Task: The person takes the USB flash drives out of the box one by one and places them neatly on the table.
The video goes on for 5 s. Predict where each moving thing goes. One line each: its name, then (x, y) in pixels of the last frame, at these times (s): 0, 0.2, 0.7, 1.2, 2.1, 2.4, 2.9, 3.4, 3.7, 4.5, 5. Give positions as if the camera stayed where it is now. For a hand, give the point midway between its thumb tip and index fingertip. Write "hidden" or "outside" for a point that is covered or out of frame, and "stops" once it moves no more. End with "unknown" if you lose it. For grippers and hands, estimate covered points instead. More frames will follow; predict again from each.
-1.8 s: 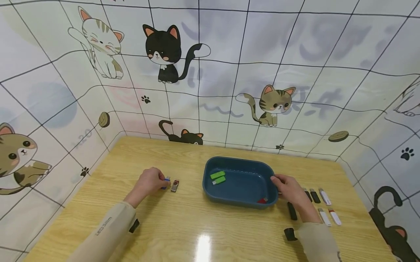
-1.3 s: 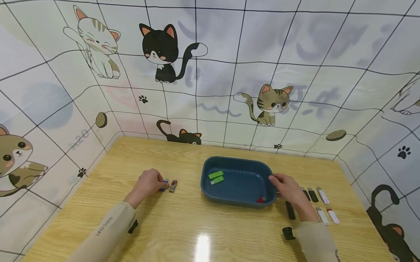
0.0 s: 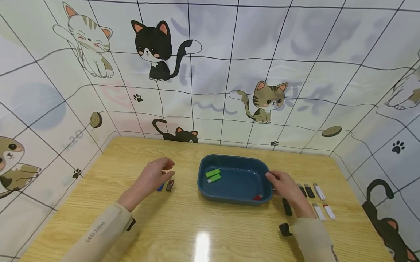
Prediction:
left hand: (176, 170) (190, 171) (211, 175) (225, 178) (222, 180) (224, 183) (222, 179) stops

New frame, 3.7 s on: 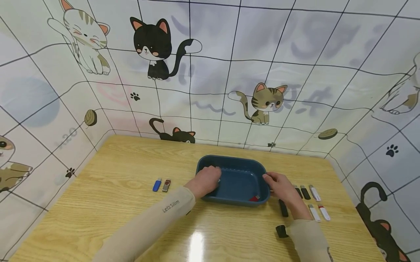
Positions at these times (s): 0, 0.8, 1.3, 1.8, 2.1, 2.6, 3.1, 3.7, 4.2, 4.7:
green USB drive with metal plug: hidden (218, 181) (219, 179) (212, 174) (203, 173) (180, 168) (160, 172) (148, 185) stops
left hand: (220, 179) (220, 182) (218, 181) (213, 177) (205, 175) (183, 170) (163, 174) (152, 183) stops

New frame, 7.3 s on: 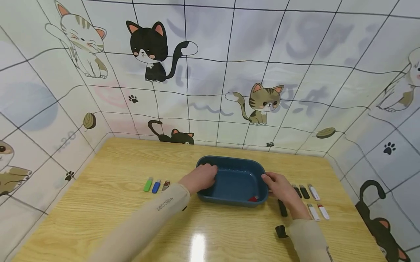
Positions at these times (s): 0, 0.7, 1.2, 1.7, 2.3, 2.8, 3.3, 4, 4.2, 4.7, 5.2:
all-green USB flash drive: hidden hidden hidden (212, 186) (214, 187) (215, 184) (217, 178) (197, 167) (188, 166) (169, 165) (153, 170)
left hand: (217, 175) (217, 175) (219, 179) (216, 179) (216, 185) (215, 184) (220, 178) (200, 170) (192, 169) (172, 167) (155, 172)

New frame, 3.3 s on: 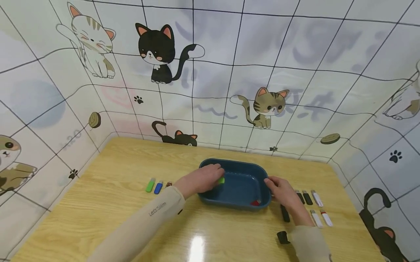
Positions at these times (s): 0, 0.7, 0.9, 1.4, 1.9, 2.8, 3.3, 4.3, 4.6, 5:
all-green USB flash drive: (220, 180) (200, 169) (192, 168) (173, 166) (156, 170) (143, 181) (140, 185) (139, 187) (140, 186) (142, 184)
left hand: (223, 181) (204, 172) (195, 170) (176, 168) (159, 172) (145, 180) (142, 185) (144, 185) (145, 183) (153, 170)

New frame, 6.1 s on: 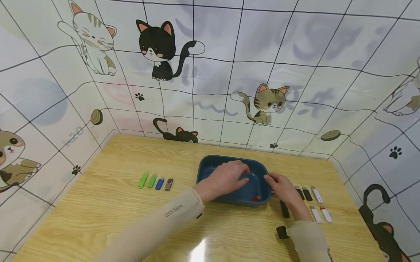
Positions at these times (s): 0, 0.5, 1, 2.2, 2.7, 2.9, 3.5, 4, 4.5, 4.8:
red USB flash drive: (256, 199) (256, 199) hidden (256, 193) (248, 185) (241, 180) (213, 170) (173, 168) (150, 171) (142, 173)
left hand: (250, 178) (259, 190) (261, 196) (258, 194) (248, 190) (241, 186) (215, 175) (174, 173) (152, 178) (145, 179)

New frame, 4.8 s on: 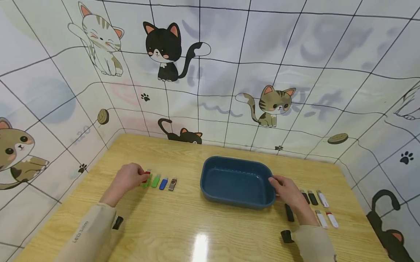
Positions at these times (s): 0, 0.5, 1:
red USB flash drive: (146, 173) (140, 177) (139, 178)
left hand: (149, 179) (142, 180) (141, 182)

